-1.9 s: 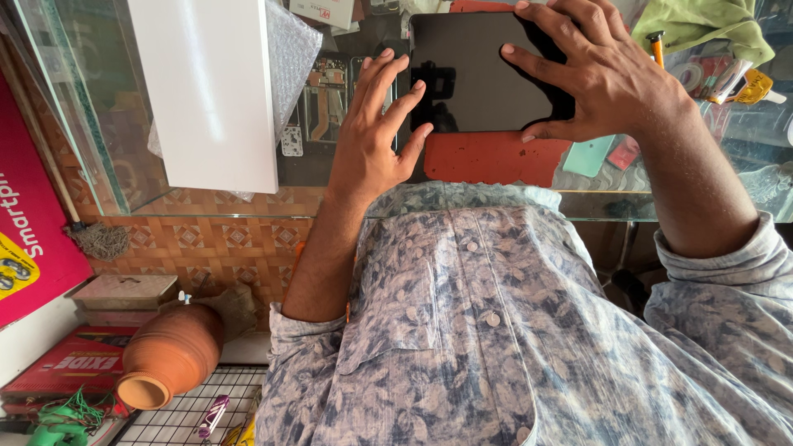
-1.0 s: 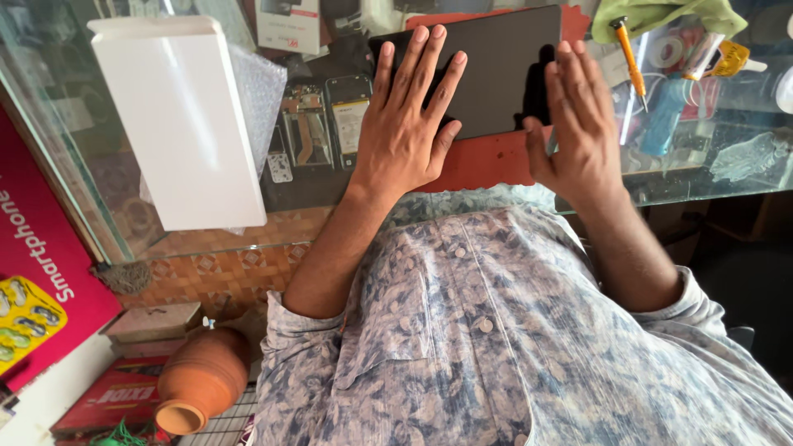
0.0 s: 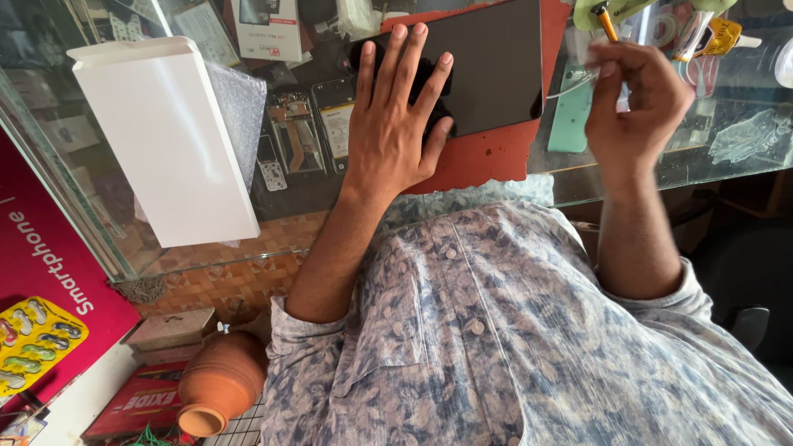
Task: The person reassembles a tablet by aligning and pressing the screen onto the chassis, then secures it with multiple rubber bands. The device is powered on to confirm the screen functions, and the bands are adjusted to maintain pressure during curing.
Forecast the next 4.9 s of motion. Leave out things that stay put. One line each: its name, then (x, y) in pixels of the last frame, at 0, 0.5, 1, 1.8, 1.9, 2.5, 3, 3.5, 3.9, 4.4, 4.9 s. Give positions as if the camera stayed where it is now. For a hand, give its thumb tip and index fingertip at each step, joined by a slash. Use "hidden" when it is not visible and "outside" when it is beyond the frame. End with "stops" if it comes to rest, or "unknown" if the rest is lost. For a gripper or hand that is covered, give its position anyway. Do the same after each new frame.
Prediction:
black tablet: (449, 74) (445, 78) (444, 79) (468, 102) (469, 104) (469, 114) (470, 128) (495, 117) (517, 126) (488, 101) (500, 79)
left hand: (447, 116)/(447, 55) (463, 123)/(447, 56) (416, 101)/(311, 58) (412, 129)/(375, 111) (413, 129)/(378, 111) (417, 133)/(402, 122) (446, 148)/(437, 126) (424, 161)/(406, 98) (445, 163)/(445, 131) (454, 154)/(456, 117) (464, 160)/(452, 113)
right hand: (600, 59)/(597, 38) (534, 111)/(547, 105) (508, 117)/(544, 73) (533, 98)/(555, 70) (530, 102)/(555, 79) (520, 125)/(542, 81) (514, 143)/(530, 106) (495, 137)/(513, 123) (486, 136)/(502, 118) (501, 139)/(489, 122) (507, 122)/(484, 113)

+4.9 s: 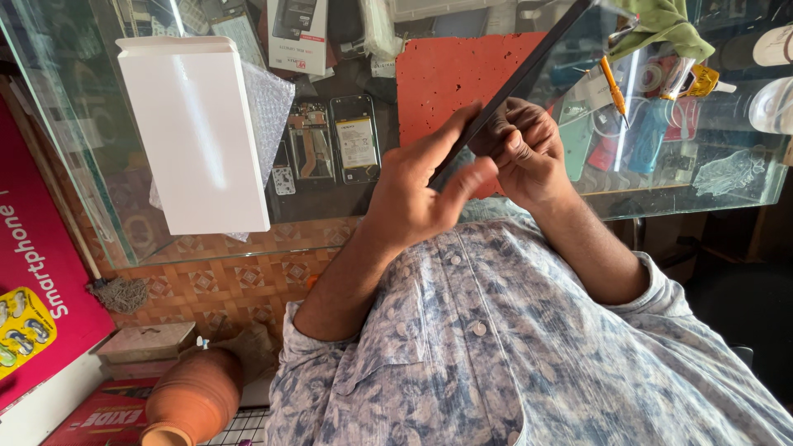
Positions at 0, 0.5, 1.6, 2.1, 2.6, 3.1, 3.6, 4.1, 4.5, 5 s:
black tablet: (514, 93) (519, 92) (460, 111) (464, 105) (463, 105) (468, 104) (469, 105) (462, 102) (466, 112) (463, 113)
left hand: (479, 160)/(471, 116) (466, 170)/(472, 131) (425, 100)/(415, 69) (438, 97)/(419, 60) (403, 95)/(423, 56) (427, 106)/(420, 66) (429, 98)/(429, 62) (434, 83)/(426, 43) (443, 89)/(432, 46) (440, 91)/(422, 50)
right hand: (516, 134)/(495, 126) (536, 125)/(511, 125) (492, 151)/(539, 75) (502, 153)/(554, 66) (505, 136)/(542, 63) (511, 136)/(546, 71) (556, 129)/(592, 59) (634, 185)/(663, 145) (675, 33)/outside (674, 11)/outside

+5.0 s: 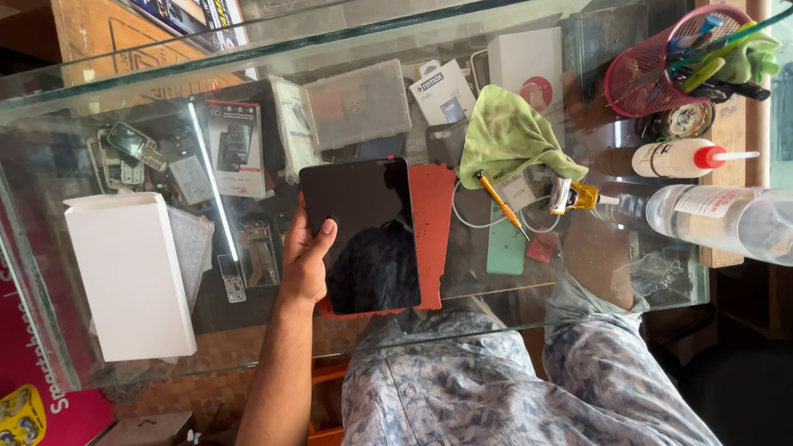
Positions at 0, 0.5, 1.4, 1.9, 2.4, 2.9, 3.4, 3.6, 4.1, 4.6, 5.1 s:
black tablet: (362, 235) (358, 232) (351, 234) (351, 246) (339, 252) (341, 264) (336, 303) (335, 305) (328, 277) (324, 282) (340, 271)
bunch of yellow-green rubber bands: hidden hidden (570, 361) (407, 227) (397, 245) stops
green rubber band: hidden hidden hidden hidden hidden (467, 225) (326, 254) (326, 265) (335, 242) (332, 243) (335, 228)
left hand: (333, 223)/(322, 185) (330, 220)/(320, 182) (322, 218)/(326, 186) (317, 233)/(321, 200) (304, 231)/(317, 217) (319, 232)/(321, 227) (343, 273)/(316, 222) (345, 277)/(328, 241) (277, 244)/(267, 226) (273, 248)/(262, 227) (290, 239)/(282, 218)
right hand: (570, 117)/(586, 101) (563, 153)/(568, 147) (603, 357)/(597, 357) (454, 201)/(454, 194) (466, 200)/(468, 200) (455, 216)/(456, 215) (353, 259)/(342, 259) (351, 266)/(337, 265) (436, 239)/(435, 242) (445, 233)/(443, 237) (445, 212)/(442, 214)

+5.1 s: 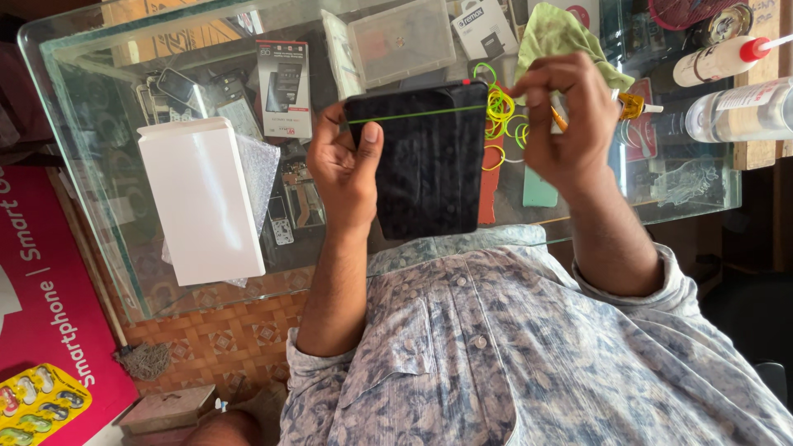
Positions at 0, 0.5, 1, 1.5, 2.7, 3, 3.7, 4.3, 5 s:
black tablet: (421, 160) (400, 155) (415, 156) (422, 155) (406, 155) (408, 155) (426, 142) (449, 160) (453, 150)
green rubber band: (418, 114) (410, 102) (423, 103) (434, 108) (429, 114) (462, 113) (458, 105) (449, 148) (442, 143)
left hand: (375, 125)/(364, 107) (381, 102)/(372, 87) (395, 106)/(393, 117) (406, 129)/(404, 110) (349, 104)/(360, 116) (352, 110)/(362, 116) (371, 130)/(381, 134) (441, 152)/(434, 129) (454, 146)/(447, 134)
right hand: (535, 84)/(535, 83) (505, 165)/(499, 152) (510, 141)/(512, 140) (520, 114)/(516, 104) (544, 125)/(543, 108) (629, 106)/(614, 120) (572, 60)/(605, 19) (453, 188)/(453, 122) (460, 152)/(464, 119)

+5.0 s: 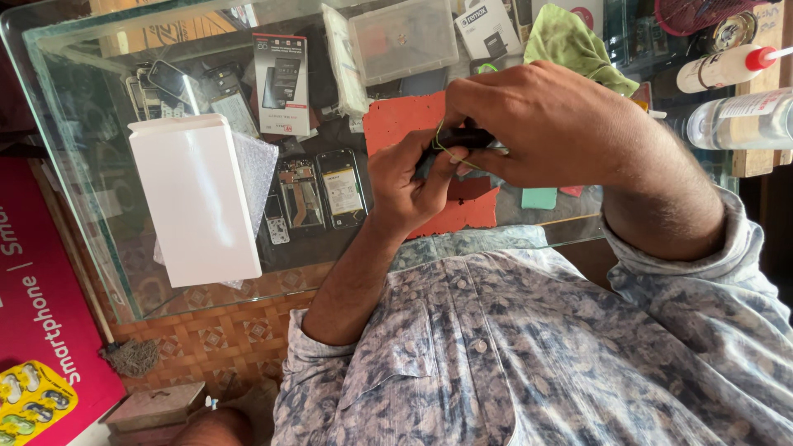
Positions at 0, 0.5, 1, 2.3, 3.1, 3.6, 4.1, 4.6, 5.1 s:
black tablet: (458, 154) (472, 145) (457, 145) (447, 139) (451, 163) (454, 157) (451, 153) (412, 155) (411, 171)
green rubber band: (449, 147) (476, 131) (449, 121) (449, 107) (365, 179) (373, 187) (367, 181) (420, 197) (419, 204)
left hand: (460, 150)/(452, 138) (436, 129)/(430, 113) (424, 120)/(418, 104) (378, 112)/(394, 95) (377, 188)/(372, 163) (415, 179)/(413, 155) (511, 157)/(485, 143) (385, 146)/(377, 146) (379, 165)/(373, 166)
right hand: (466, 157)/(472, 124) (484, 69)/(481, 68) (484, 125)/(481, 114) (520, 100)/(531, 91) (524, 155)/(522, 143) (512, 151)/(515, 134) (517, 148)/(517, 131) (558, 106)/(559, 102) (518, 86)/(509, 75)

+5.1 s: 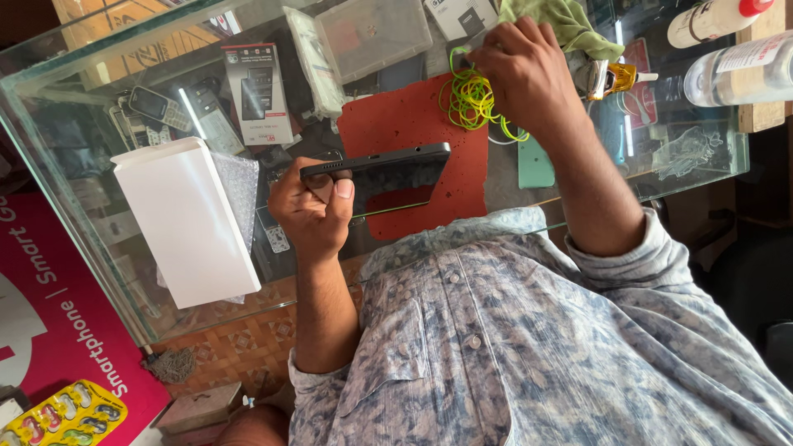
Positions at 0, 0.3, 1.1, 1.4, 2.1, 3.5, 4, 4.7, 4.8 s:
black tablet: (379, 177) (379, 177) (439, 199) (408, 174) (443, 175) (416, 159) (416, 157) (399, 154) (399, 151)
green rubber band: (392, 209) (392, 209) (392, 210) (392, 210) (419, 214) (419, 205) (417, 206) (419, 197) (419, 194)
green rubber band: (461, 58) (466, 50) (437, 150) (446, 127) (460, 180) (415, 139) (420, 135) (428, 126) (433, 120)
left hand: (344, 176)/(339, 177) (370, 173)/(354, 164) (436, 211)/(423, 185) (404, 175)/(389, 157) (448, 173)/(431, 146) (380, 152)/(365, 146) (395, 130)/(388, 131) (371, 145)/(363, 145) (371, 148)/(363, 148)
right hand: (486, 70)/(475, 60) (486, 60)/(489, 55) (453, 129)/(444, 141) (660, 86)/(565, 100) (436, 229)/(449, 116) (493, 115)/(502, 112) (494, 124)/(503, 113) (676, 78)/outside (588, 54)/outside

